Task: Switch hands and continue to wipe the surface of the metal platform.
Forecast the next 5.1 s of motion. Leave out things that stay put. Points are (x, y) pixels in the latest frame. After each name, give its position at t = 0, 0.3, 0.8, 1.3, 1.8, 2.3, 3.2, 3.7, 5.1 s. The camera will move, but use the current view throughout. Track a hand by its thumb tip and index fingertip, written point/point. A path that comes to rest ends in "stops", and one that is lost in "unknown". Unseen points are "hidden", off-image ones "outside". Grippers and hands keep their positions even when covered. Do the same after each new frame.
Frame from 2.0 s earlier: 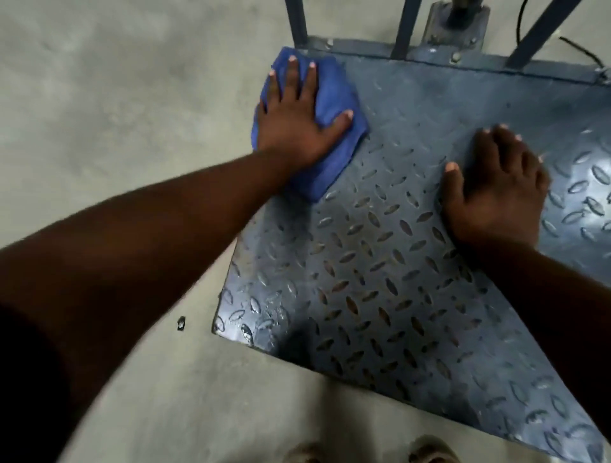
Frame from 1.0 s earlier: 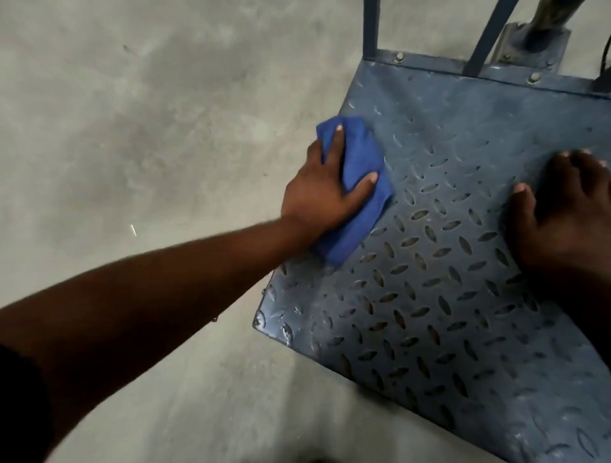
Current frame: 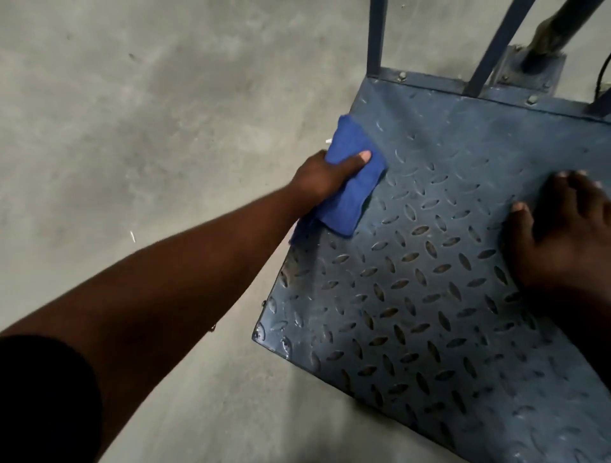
blue cleaning cloth: (346, 179) (312, 241) (378, 114) (434, 118) (445, 174) (501, 121) (472, 173) (472, 291) (606, 181)
left hand: (369, 157)/(355, 168) (338, 215)/(332, 224) (392, 92)/(362, 89) (496, 123)/(450, 73) (497, 187)/(489, 139) (557, 111)/(541, 90) (546, 184)/(527, 136) (474, 278)/(471, 199) (393, 185)/(393, 151)
right hand: (522, 204)/(568, 176) (524, 201)/(568, 174) (526, 204)/(567, 175) (528, 202)/(570, 173) (528, 205)/(573, 175) (529, 204)/(572, 174) (532, 214)/(569, 179) (553, 205)/(572, 175) (536, 162)/(602, 142)

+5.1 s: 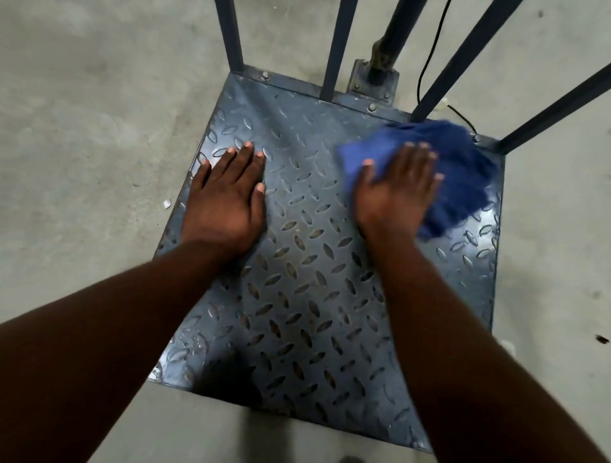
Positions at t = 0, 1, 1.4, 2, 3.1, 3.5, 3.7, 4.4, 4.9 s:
blue cleaning cloth: (420, 178) (338, 179) (376, 173) (353, 225) (378, 288) (378, 315) (374, 280) (424, 267) (366, 276)
left hand: (259, 184)/(258, 150) (262, 184)/(256, 149) (261, 187)/(254, 151) (263, 190)/(255, 157) (299, 326)/(293, 214) (274, 374)/(301, 248) (273, 365)/(296, 232) (279, 369)/(300, 229) (281, 369)/(296, 228)
right hand: (374, 162)/(417, 147) (302, 171)/(308, 169) (343, 162)/(344, 150) (321, 213)/(347, 181) (337, 311)/(362, 234) (357, 334)/(360, 259) (346, 300)/(360, 228) (382, 286)/(413, 222) (352, 277)/(369, 233)

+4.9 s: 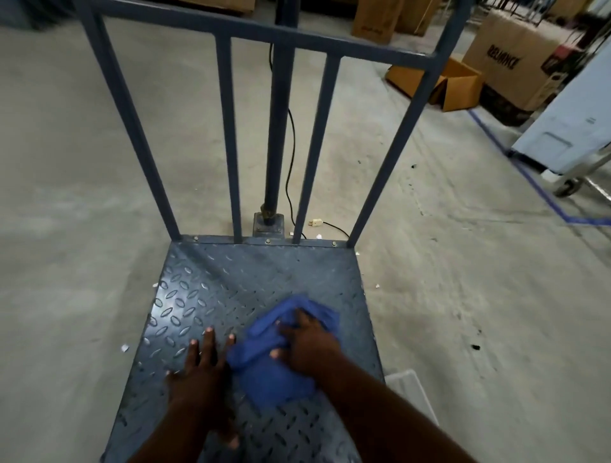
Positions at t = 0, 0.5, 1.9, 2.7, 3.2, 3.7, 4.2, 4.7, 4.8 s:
blue cleaning cloth: (284, 348) (272, 344) (260, 343) (305, 428) (315, 431) (192, 403) (233, 370) (144, 339) (174, 323)
left hand: (238, 443)/(230, 331) (237, 439)/(227, 332) (238, 438)/(218, 340) outside/(336, 432) outside/(344, 436) (209, 437)/(218, 377) (265, 398)/(253, 346) (164, 344)/(144, 316) (181, 332)/(160, 308)
right hand: (276, 353)/(282, 319) (269, 373)/(260, 320) (354, 397)/(345, 323) (361, 385)/(346, 318) (356, 379)/(342, 317) (358, 404)/(338, 315) (353, 407)/(336, 315) (346, 400)/(341, 312) (311, 386)/(336, 316)

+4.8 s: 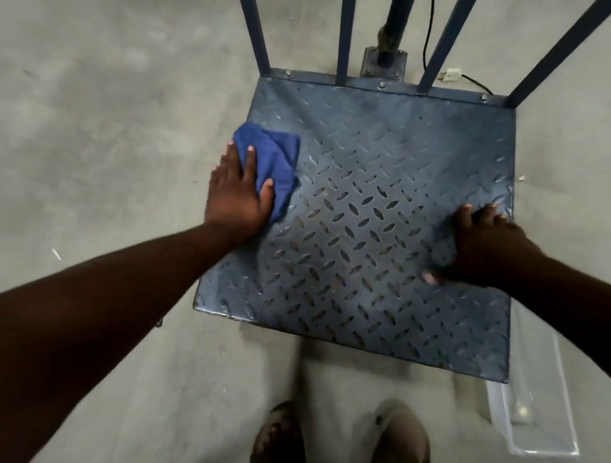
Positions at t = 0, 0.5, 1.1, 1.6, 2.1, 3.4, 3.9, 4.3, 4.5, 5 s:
blue cleaning cloth: (263, 172) (343, 183) (379, 130) (265, 104) (295, 87) (391, 115) (386, 157) (370, 158) (361, 155) (340, 205)
left hand: (269, 182)/(248, 152) (366, 203)/(364, 159) (405, 156)/(398, 116) (278, 102)/(247, 110) (327, 84)/(310, 57) (426, 137)/(408, 104) (411, 188)/(392, 141) (304, 263)/(277, 167) (298, 263)/(272, 163) (302, 266)/(275, 168)
right hand: (411, 271)/(464, 199) (409, 192)/(437, 160) (411, 191)/(440, 162) (410, 188)/(441, 158) (408, 187)/(438, 157) (410, 190)/(440, 160) (414, 193)/(436, 170) (407, 189)/(444, 158) (357, 173)/(383, 134) (332, 235)/(331, 202)

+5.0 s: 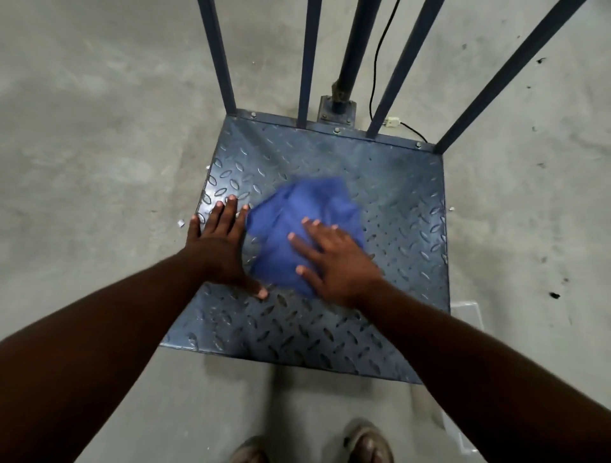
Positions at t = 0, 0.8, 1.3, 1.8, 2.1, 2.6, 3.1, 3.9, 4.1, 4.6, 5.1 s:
blue cleaning cloth: (305, 235) (286, 310) (259, 336) (390, 262) (348, 255) (363, 240) (375, 260) (365, 249) (366, 248) (397, 218) (340, 232)
left hand: (272, 294)/(243, 201) (232, 296)/(244, 204) (226, 284)/(236, 221) (244, 251)/(239, 213) (278, 255)/(275, 247) (286, 293)/(294, 205) (329, 321)/(305, 219) (329, 314)/(305, 217) (332, 317)/(307, 218) (322, 316)/(303, 216) (320, 316)/(297, 224)
right hand: (300, 264)/(297, 233) (256, 327)/(272, 293) (260, 391)/(247, 337) (374, 267)/(392, 226) (356, 274)/(345, 221) (376, 275)/(366, 210) (395, 294)/(378, 228) (375, 279)/(364, 216) (368, 270)/(357, 215) (384, 246)/(404, 186) (327, 267)/(334, 208)

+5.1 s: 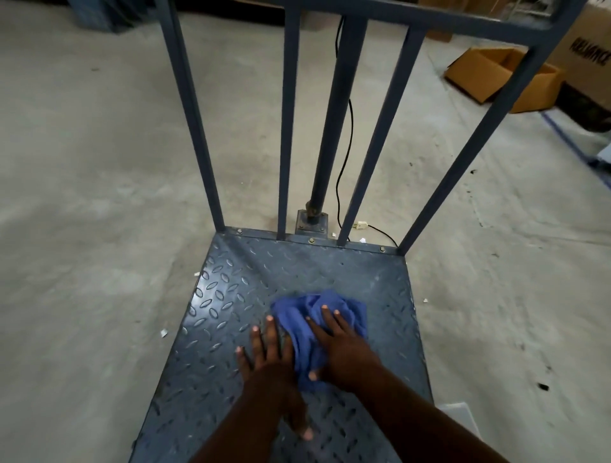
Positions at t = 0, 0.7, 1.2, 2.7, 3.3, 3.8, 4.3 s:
blue cleaning cloth: (319, 336) (339, 322) (291, 294) (246, 263) (338, 271) hidden hidden
left hand: (303, 436)/(278, 331) (308, 431)/(283, 325) (311, 431)/(283, 324) (298, 384)/(284, 336) (309, 386)/(290, 332) unknown
right hand: (308, 375)/(312, 312) (318, 353)/(332, 298) (283, 319)/(287, 287) (232, 281)/(232, 263) (310, 270)/(323, 257) unknown

